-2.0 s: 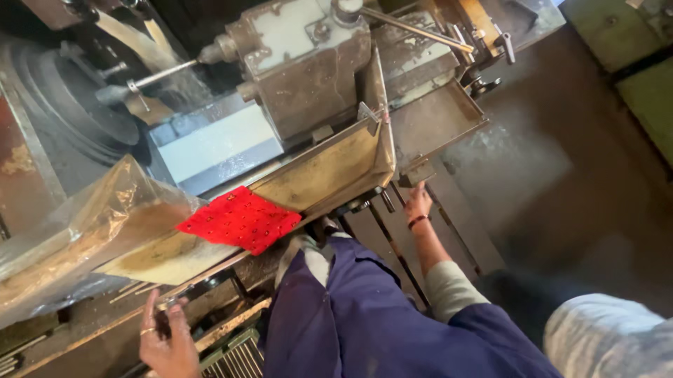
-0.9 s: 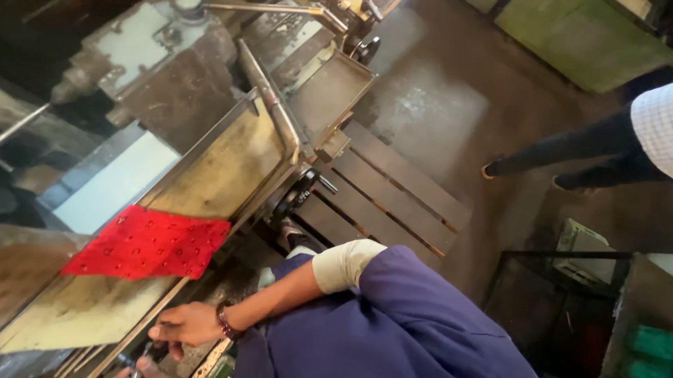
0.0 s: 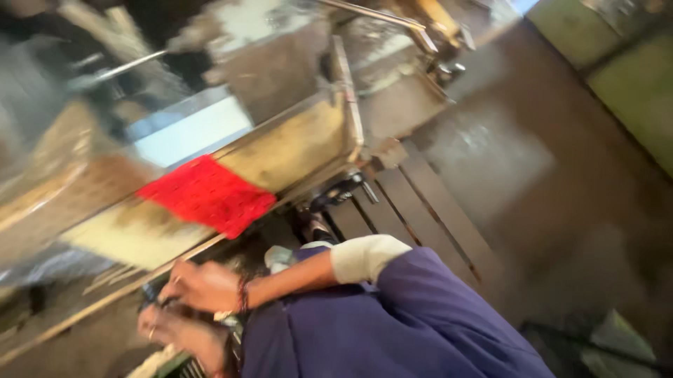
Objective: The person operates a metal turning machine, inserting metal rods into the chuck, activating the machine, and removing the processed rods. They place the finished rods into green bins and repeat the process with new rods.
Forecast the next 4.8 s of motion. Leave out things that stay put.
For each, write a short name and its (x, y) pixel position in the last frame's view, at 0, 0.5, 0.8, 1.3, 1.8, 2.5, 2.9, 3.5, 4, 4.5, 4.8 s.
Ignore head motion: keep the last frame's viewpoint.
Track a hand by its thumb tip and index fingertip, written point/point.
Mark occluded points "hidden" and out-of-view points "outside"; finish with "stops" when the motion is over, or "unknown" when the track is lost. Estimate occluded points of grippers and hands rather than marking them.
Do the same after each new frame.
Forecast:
steel rod 3: hidden hidden hidden hidden hidden hidden hidden outside (225, 366) (185, 375) (169, 367)
small metal drive clamp 1: hidden hidden hidden hidden (193, 286) (201, 301) (220, 282) (219, 289) (170, 352) (154, 343) (153, 344)
small metal clamp key: (195, 284) (198, 275) (200, 268) (208, 264) (212, 269) (213, 281) (231, 264) (226, 271) (178, 331) (177, 316) (178, 318)
left hand: (148, 312)/(149, 303) (161, 316)/(144, 316) (190, 279)/(169, 281) (193, 276)/(170, 275) (191, 297)/(171, 295) outside outside outside (184, 363)/(175, 345) (149, 361)/(140, 351) (144, 362)/(135, 355)
right hand: (176, 294)/(178, 289) (176, 282)/(175, 269) (201, 286)/(197, 273) (209, 279)/(210, 265) (209, 281)/(213, 268) (210, 289)/(215, 279) (225, 272)/(230, 260) (224, 278)/(228, 268) (179, 336)/(180, 326) (174, 323)/(176, 313) (176, 322)/(175, 310)

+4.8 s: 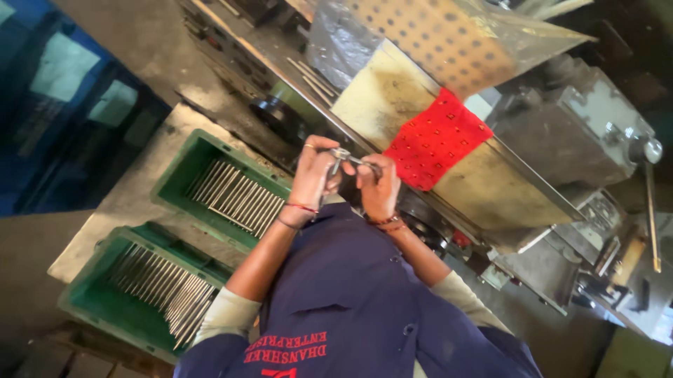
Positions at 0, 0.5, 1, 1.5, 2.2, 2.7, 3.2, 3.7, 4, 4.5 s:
steel rod 3: (330, 176) (334, 167) (321, 188) (301, 188) (292, 196) (319, 203) (322, 210) (327, 201) (329, 181) (345, 160)
small metal drive clamp 1: (341, 154) (346, 160) (322, 152) (302, 161) (289, 169) (334, 160) (336, 166) (331, 169) (329, 173) (346, 153)
small metal clamp key: (365, 164) (365, 164) (399, 203) hidden hidden (363, 177) (363, 174) (356, 177) (358, 178) (379, 156)
left hand: (332, 155)/(332, 145) (346, 161)/(345, 152) (315, 152)/(318, 149) (296, 161)/(300, 164) (285, 164)/(285, 167) (335, 159)/(335, 161) (342, 167)/(342, 168) (347, 168)/(341, 169) (348, 168)/(341, 169) (368, 147)/(355, 148)
right hand: (364, 165)/(368, 158) (378, 158)/(369, 176) (412, 193)/(406, 194) (523, 268)/(506, 265) (444, 238)/(446, 234) (368, 179)/(368, 176) (361, 180)/(367, 174) (358, 176)/(361, 172) (362, 180)/(360, 176) (381, 154)/(381, 155)

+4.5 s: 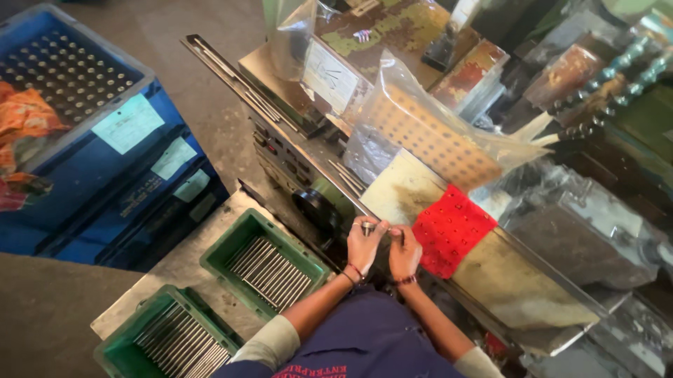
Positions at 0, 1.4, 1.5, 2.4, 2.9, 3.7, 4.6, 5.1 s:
steel rod 3: (366, 231) (248, 280) (250, 286) (251, 298) (251, 299) (252, 302) (250, 304) (250, 298)
small metal drive clamp 1: (367, 226) (245, 275) (248, 280) (249, 294) (251, 295) (250, 298) (248, 300) (249, 295)
small metal clamp key: (394, 232) (552, 217) (555, 224) (544, 229) stops
left hand: (386, 222)/(375, 223) (256, 275)/(247, 271) (254, 278)/(244, 275) (257, 290)/(242, 290) stops
right hand: (396, 231)/(396, 232) (545, 205)/(551, 213) (543, 210)/(546, 221) (534, 217)/(537, 228) (536, 216)/(542, 226) stops

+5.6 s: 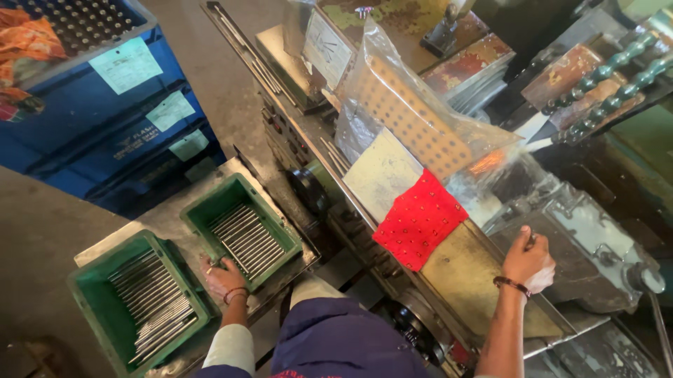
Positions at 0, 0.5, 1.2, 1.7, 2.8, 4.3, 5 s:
steel rod 3: (217, 266) (220, 267) (224, 268) (233, 275) (224, 254) (337, 211) (511, 187)
small metal drive clamp 1: (216, 262) (219, 264) (224, 264) (232, 271) (218, 257) (333, 211) (498, 162)
small metal clamp key: (530, 240) (533, 240) (539, 240) (540, 235) (516, 234) (530, 238) hidden
long steel tailstock lever: (660, 331) (660, 331) (660, 331) (660, 331) (660, 331) (660, 331) outside
left hand: (225, 257)/(207, 254) (226, 258)/(209, 254) (232, 258)/(212, 257) (239, 269)/(225, 267) (228, 251)/(215, 249) (344, 216)/(339, 209) (517, 159)/(517, 168)
right hand: (526, 226)/(531, 237) (527, 225)/(532, 238) (534, 227)/(539, 239) (532, 226)/(538, 230) (510, 224)/(507, 237) (524, 228)/(519, 240) (669, 353)/(663, 363)

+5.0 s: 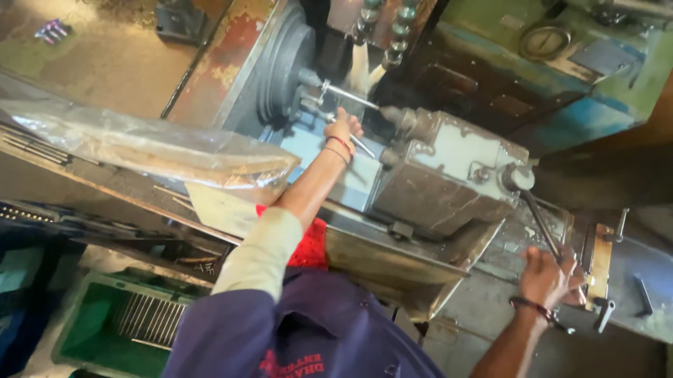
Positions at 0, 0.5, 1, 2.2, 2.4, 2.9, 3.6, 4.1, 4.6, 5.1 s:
steel rod 2: (350, 97) (355, 103) (344, 133) (347, 120) (345, 123) (352, 126) (334, 130) (368, 169) (122, 324) (125, 356)
steel rod 3: (353, 139) (344, 117) (338, 128) (351, 102) (351, 104) (355, 107) (351, 100) stops
small metal drive clamp 1: (329, 118) (320, 107) (322, 111) (330, 92) (329, 94) (328, 96) (327, 90) stops
small metal drive clamp 2: (325, 86) (328, 92) (325, 115) (321, 114) (320, 116) (323, 120) (320, 122) (359, 130) (137, 307) (129, 344)
long steel tailstock lever: (548, 237) (546, 235) (544, 234) (548, 233) (544, 232) (542, 233) (534, 259) stops
left hand: (343, 106)/(349, 115) (338, 90)/(332, 93) (335, 105)/(337, 107) (332, 97)/(332, 93) (332, 96)/(331, 94) (333, 98)/(332, 96) (332, 108)/(335, 106) (368, 143)/(373, 125) (148, 313)/(145, 288) (153, 338)/(144, 322)
right hand: (531, 250)/(531, 258) (534, 253)/(536, 266) (531, 253)/(539, 261) (534, 255)/(541, 265) (532, 251)/(542, 261) (526, 259)/(532, 268) (541, 360)/(521, 359) (437, 329)/(419, 332) (429, 356)/(419, 354) (290, 324)/(287, 313)

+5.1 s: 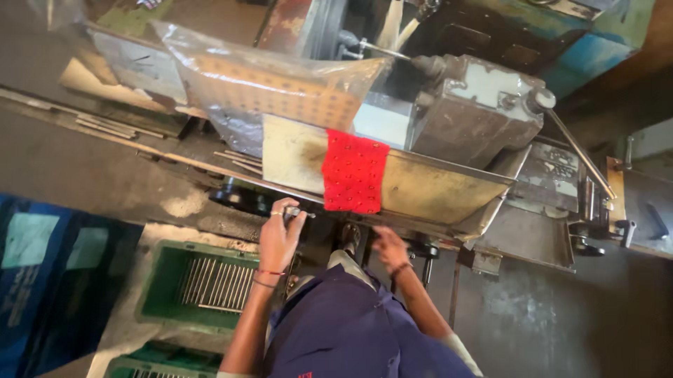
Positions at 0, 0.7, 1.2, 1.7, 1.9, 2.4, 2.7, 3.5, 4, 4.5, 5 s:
steel rod 2: (287, 223) (270, 252) (271, 261) (282, 246) (279, 251) (236, 279) (239, 284) hidden hidden hidden hidden
small metal drive clamp 2: (290, 212) (267, 237) (267, 252) (286, 241) (289, 220) (332, 231) (333, 233) (338, 238) (341, 238) stops
small metal clamp key: hidden (289, 236) (291, 244) (295, 239) (308, 217) (353, 231) (352, 232) (356, 237) (359, 236) stops
left hand: (303, 213)/(292, 203) (276, 235)/(267, 226) (275, 245)/(262, 242) (285, 238)/(282, 234) (286, 248)/(284, 245) (243, 277)/(239, 267) (248, 283)/(245, 277) (234, 280)/(235, 277) (257, 285)/(251, 280) (244, 286)/(246, 282) (237, 283)/(241, 283)
right hand: (381, 232)/(374, 225) (291, 224)/(287, 234) (292, 233)/(294, 244) (284, 239)/(290, 231) (299, 219)/(309, 214) (342, 229)/(350, 228) (344, 232)/(350, 230) (348, 236)/(355, 235) (351, 236)/(357, 235) (351, 238)/(358, 236) (356, 236)/(362, 236)

